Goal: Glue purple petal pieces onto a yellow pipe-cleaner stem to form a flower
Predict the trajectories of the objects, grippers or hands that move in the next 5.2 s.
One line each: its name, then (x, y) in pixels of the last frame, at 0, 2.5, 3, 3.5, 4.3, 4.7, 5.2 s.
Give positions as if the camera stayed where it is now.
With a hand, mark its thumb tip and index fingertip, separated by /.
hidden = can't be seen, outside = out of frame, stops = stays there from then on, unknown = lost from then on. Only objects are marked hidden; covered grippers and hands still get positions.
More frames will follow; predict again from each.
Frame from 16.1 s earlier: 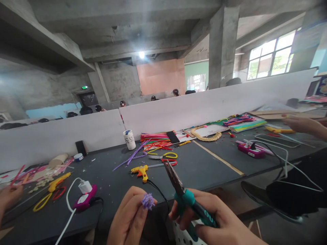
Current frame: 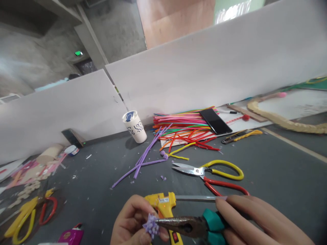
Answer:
purple pipe-cleaner flower on yellow stem: hidden hidden hidden (155, 244) outside (156, 244) (154, 237)
teal-handled needle-nose pliers: hidden (208, 228) (205, 231) (207, 236) (207, 238) (208, 227) (209, 227)

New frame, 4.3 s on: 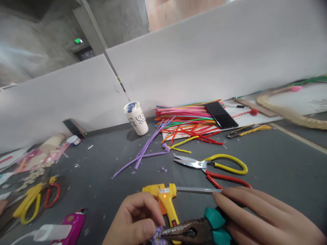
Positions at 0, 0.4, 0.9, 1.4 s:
purple pipe-cleaner flower on yellow stem: (159, 237) (158, 232) (156, 226) (154, 220)
teal-handled needle-nose pliers: (209, 229) (211, 218) stops
right hand: (233, 216)/(220, 221) (236, 217)/(218, 213) unknown

